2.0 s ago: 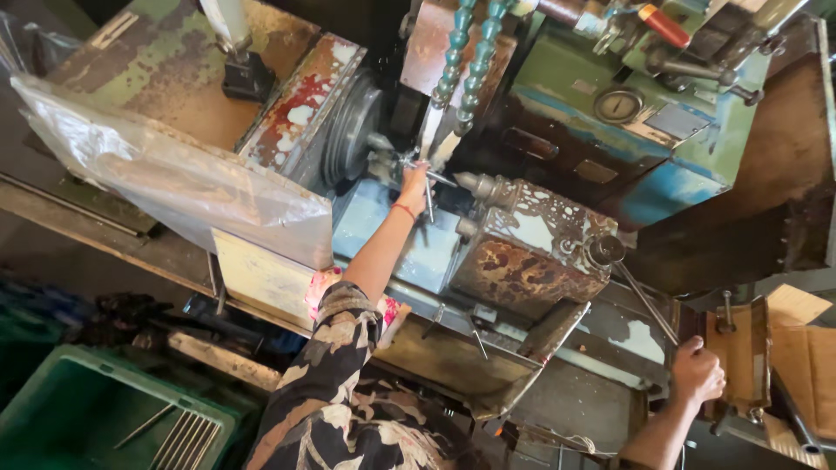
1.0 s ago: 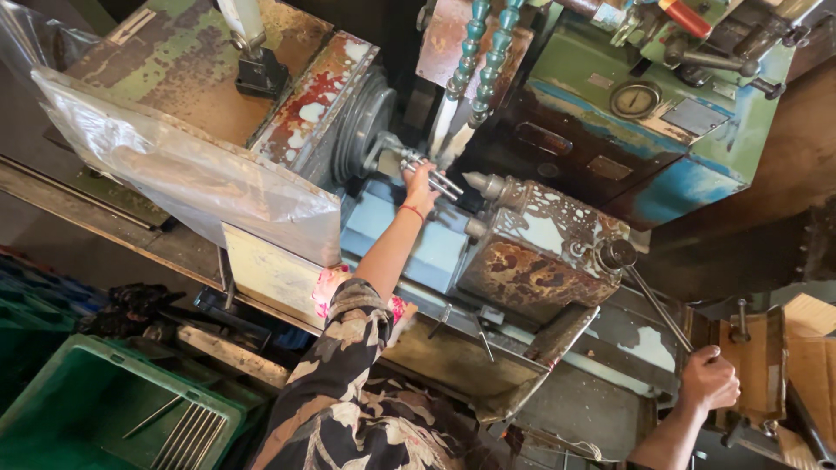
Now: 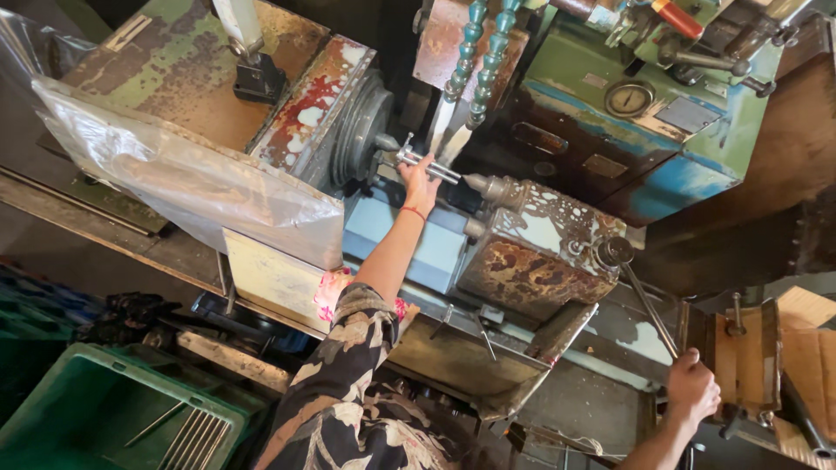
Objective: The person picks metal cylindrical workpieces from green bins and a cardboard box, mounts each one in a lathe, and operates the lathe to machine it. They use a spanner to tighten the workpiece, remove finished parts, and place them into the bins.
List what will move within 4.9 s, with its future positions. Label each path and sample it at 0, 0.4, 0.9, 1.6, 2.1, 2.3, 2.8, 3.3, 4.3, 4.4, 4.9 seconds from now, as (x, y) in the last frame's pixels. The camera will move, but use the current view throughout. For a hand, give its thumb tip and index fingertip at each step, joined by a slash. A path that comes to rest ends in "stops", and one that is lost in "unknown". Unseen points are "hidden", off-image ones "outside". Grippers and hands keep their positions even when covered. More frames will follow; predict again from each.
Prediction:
long steel tailstock lever: (652, 312) (660, 312) (670, 311) stops
steel rod: (431, 171) (431, 168) (454, 158) (258, 303) (185, 380) (155, 406) (131, 418) (250, 390) (242, 410) stops
steel rod: (432, 166) (434, 165) (442, 152) (454, 129) hidden hidden hidden hidden hidden hidden hidden
steel rod: hidden hidden hidden hidden hidden hidden hidden hidden outside outside (236, 403)
spanner-like steel ring clamp: (404, 157) (405, 155) (426, 119) (303, 261) (260, 309) (255, 314) (244, 317) (294, 258) (407, 345) (408, 343) (347, 341)
left hand: (434, 147)/(412, 143) (432, 142)/(412, 140) (446, 123)/(441, 125) (318, 263)/(313, 269) (276, 290)/(276, 313) (269, 298)/(266, 323) (252, 289)/(262, 315) (325, 294)/(319, 301) (263, 469)/outside (262, 465)/outside (222, 407)/(229, 399)
right hand: (696, 340)/(688, 359) (695, 344)/(686, 361) (601, 413)/(582, 413) (553, 345)/(550, 341) (299, 291)/(299, 303) (301, 291)/(299, 307) (272, 308)/(272, 301) (321, 265)/(322, 258) (432, 347)/(430, 342) (433, 347)/(431, 342) (373, 341)/(369, 333)

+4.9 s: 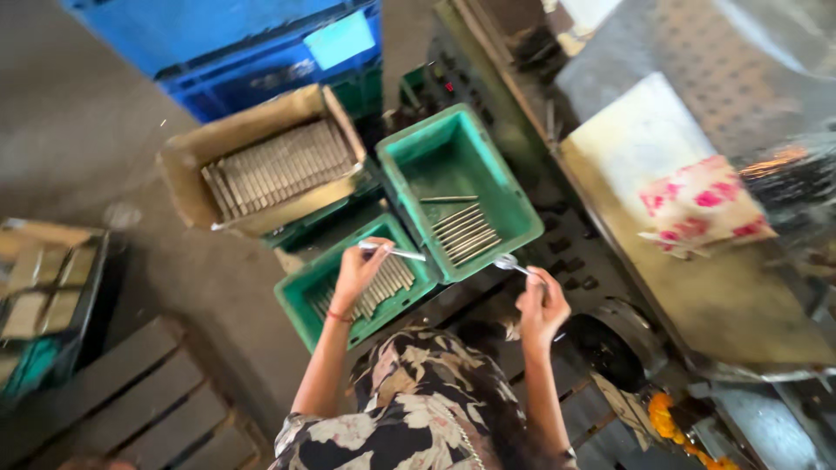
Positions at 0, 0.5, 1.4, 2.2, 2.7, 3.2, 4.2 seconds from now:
steel rod: (393, 251) (496, 259) (491, 259) (515, 273) (514, 286) (501, 283) (499, 247)
spanner-like steel ring clamp: (509, 264) (524, 229) (529, 239) (549, 253) (555, 255) (538, 257) (535, 212)
left hand: (385, 246)/(389, 245) (517, 242)/(527, 219) (544, 250)/(534, 248) (567, 270)/(559, 264) (572, 266)/(562, 265) (552, 269)/(542, 268) (528, 208)/(527, 209)
right hand: (532, 278)/(531, 270) (552, 253)/(549, 245) (543, 265)/(553, 263) (558, 303)/(553, 299) (566, 300)/(559, 318) (536, 297)/(535, 319) (617, 309)/(614, 332)

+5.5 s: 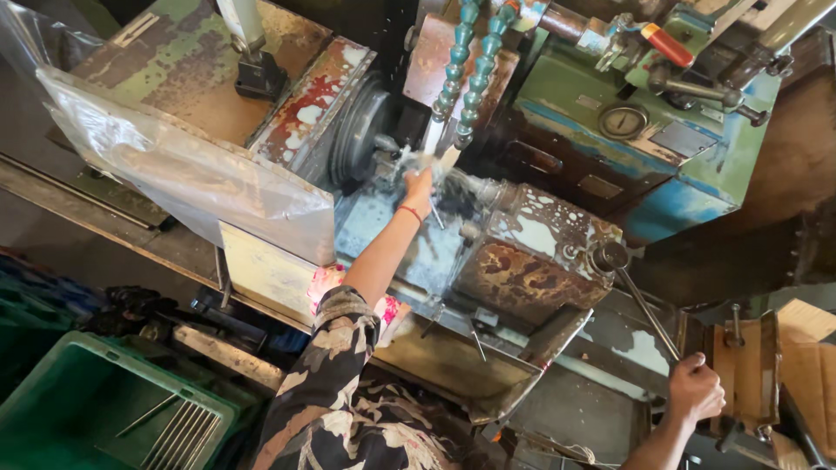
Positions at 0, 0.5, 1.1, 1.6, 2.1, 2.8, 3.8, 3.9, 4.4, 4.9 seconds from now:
long steel tailstock lever: (650, 317) (650, 319) (653, 317) (650, 317) (652, 318) (634, 324) stops
steel rod: (441, 175) (436, 171) (437, 176) (454, 182) (426, 175) (421, 177) (271, 298) (257, 308) (234, 344) (232, 358)
steel rod: (432, 205) (432, 205) (439, 191) (444, 182) (427, 173) (434, 161) (434, 161) (434, 161) hidden hidden
spanner-like steel ring clamp: (418, 166) (414, 167) (418, 160) (424, 156) (404, 157) (407, 154) hidden hidden hidden hidden
spanner-like steel ring clamp: hidden (410, 157) (427, 163) (435, 159) (396, 159) (397, 160) (282, 289) (270, 299) (253, 328) (253, 339)
left hand: (435, 148)/(428, 149) (435, 164)/(426, 154) (450, 160)/(444, 154) (457, 163)/(438, 150) (432, 156)/(407, 145) (423, 142)/(403, 142) (300, 290)/(276, 285) (286, 293)/(273, 299) (269, 309)/(256, 332) (276, 320)/(253, 341)
right hand: (703, 346)/(691, 368) (707, 351)/(695, 372) (714, 353)/(700, 372) (718, 358)/(698, 374) (719, 358)/(706, 371) (710, 399)/(686, 400) (429, 312)/(421, 308) (358, 301)/(347, 309) (293, 298)/(293, 315) (286, 308)/(278, 318)

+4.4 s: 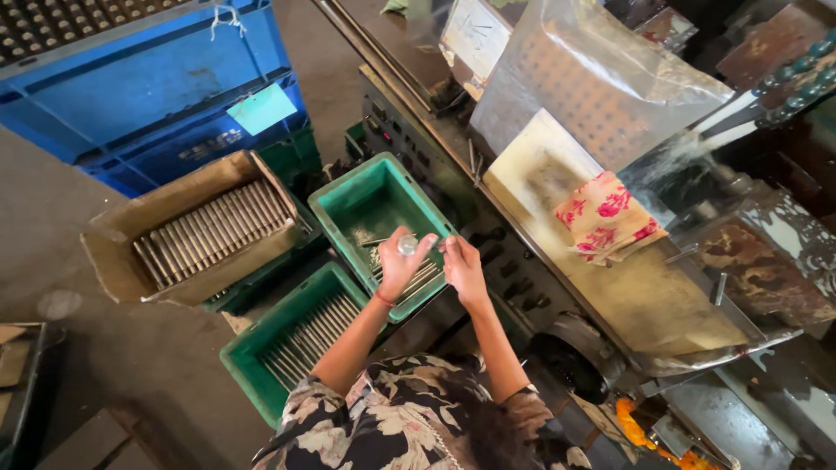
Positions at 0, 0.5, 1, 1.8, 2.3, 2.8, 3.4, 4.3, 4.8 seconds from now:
steel rod: hidden hidden hidden hidden (325, 367) (340, 327) (452, 295) (455, 286) (469, 289)
spanner-like steel ring clamp: (410, 245) (410, 253) (418, 234) (545, 276) (545, 317) (493, 299) (473, 263) (476, 271) (487, 280)
left hand: (432, 236)/(412, 249) (436, 246)/(410, 255) (438, 219)/(433, 242) (351, 307)/(351, 295) (338, 360)/(336, 365) (355, 328)/(349, 323) (473, 270)/(476, 254) (494, 282)/(488, 275) (502, 295)/(497, 289)
right hand: (451, 237)/(442, 251) (446, 241)/(433, 247) (444, 237)/(445, 234) (572, 293)/(572, 292) (571, 331)/(572, 329) (514, 313)/(516, 303) (491, 283)/(494, 275) (495, 298)/(503, 292) (504, 323)/(503, 316)

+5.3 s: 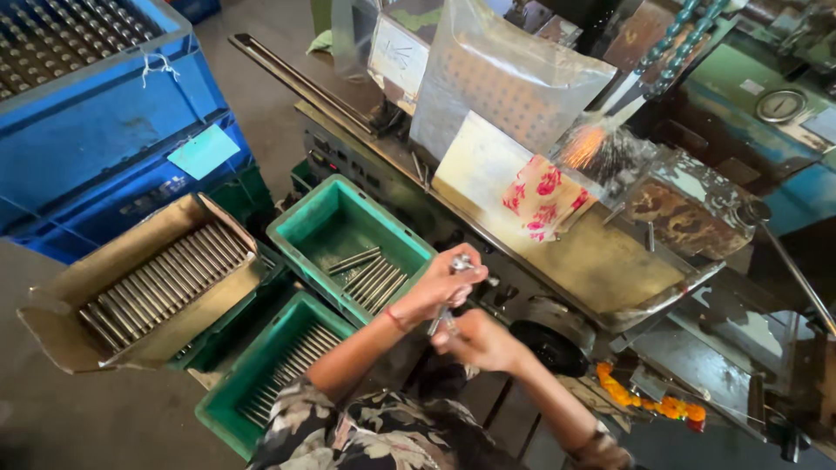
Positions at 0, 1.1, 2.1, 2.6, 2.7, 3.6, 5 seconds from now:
long steel tailstock lever: (798, 275) (798, 275) (798, 275) (765, 299) (767, 320) (747, 338) (766, 314)
steel rod: (444, 304) (420, 318) (466, 286) (560, 212) (584, 194) (587, 168) (576, 154)
spanner-like steel ring clamp: (464, 265) (453, 294) (476, 269) (537, 215) (553, 195) hidden (507, 169)
left hand: (485, 272)/(476, 271) (468, 302)/(462, 302) (486, 272)/(482, 276) (551, 214)/(542, 217) (569, 186)/(557, 192) (545, 169)/(539, 162) (541, 168)/(518, 160)
right hand: (440, 338)/(441, 347) (465, 337)/(457, 342) (488, 305)/(508, 316) (777, 314)/(774, 324) (797, 340)/(800, 357) (784, 396)/(766, 427) (802, 399)/(784, 424)

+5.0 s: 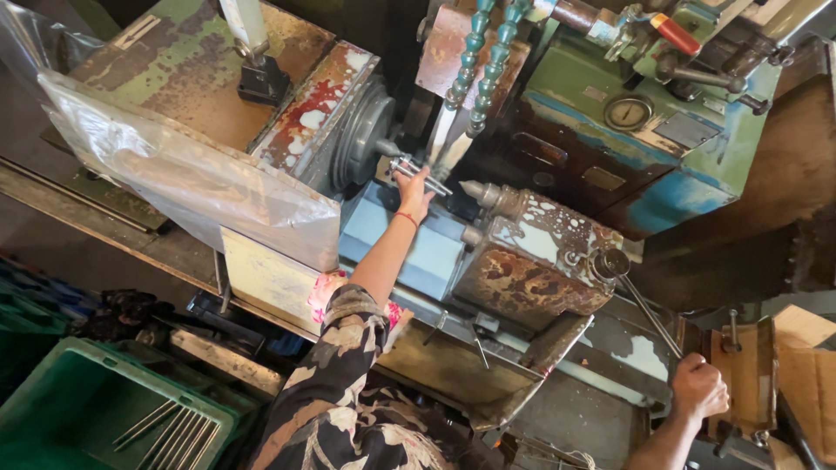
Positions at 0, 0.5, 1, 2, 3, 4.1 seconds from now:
long steel tailstock lever: (650, 317) (654, 322) (665, 329) (665, 329) hidden hidden
steel rod: (430, 179) (427, 176) (426, 178) (301, 280) (238, 338) (246, 356)
steel rod: (423, 181) (434, 173) (438, 163) (438, 163) hidden hidden
spanner-like steel ring clamp: (405, 162) (403, 162) (404, 158) (307, 275) (247, 328) (376, 293)
spanner-like steel ring clamp: (397, 166) (411, 159) (411, 153) hidden hidden hidden
left hand: (431, 159)/(408, 151) (437, 157)/(412, 146) (430, 139)/(411, 143) (322, 274)/(307, 276) (261, 307)/(252, 331) (245, 368)/(253, 364)
right hand: (706, 348)/(694, 371) (701, 353)/(695, 377) (714, 404)/(693, 404) (437, 310)/(431, 311) (285, 299)/(278, 310) (403, 303)/(406, 296)

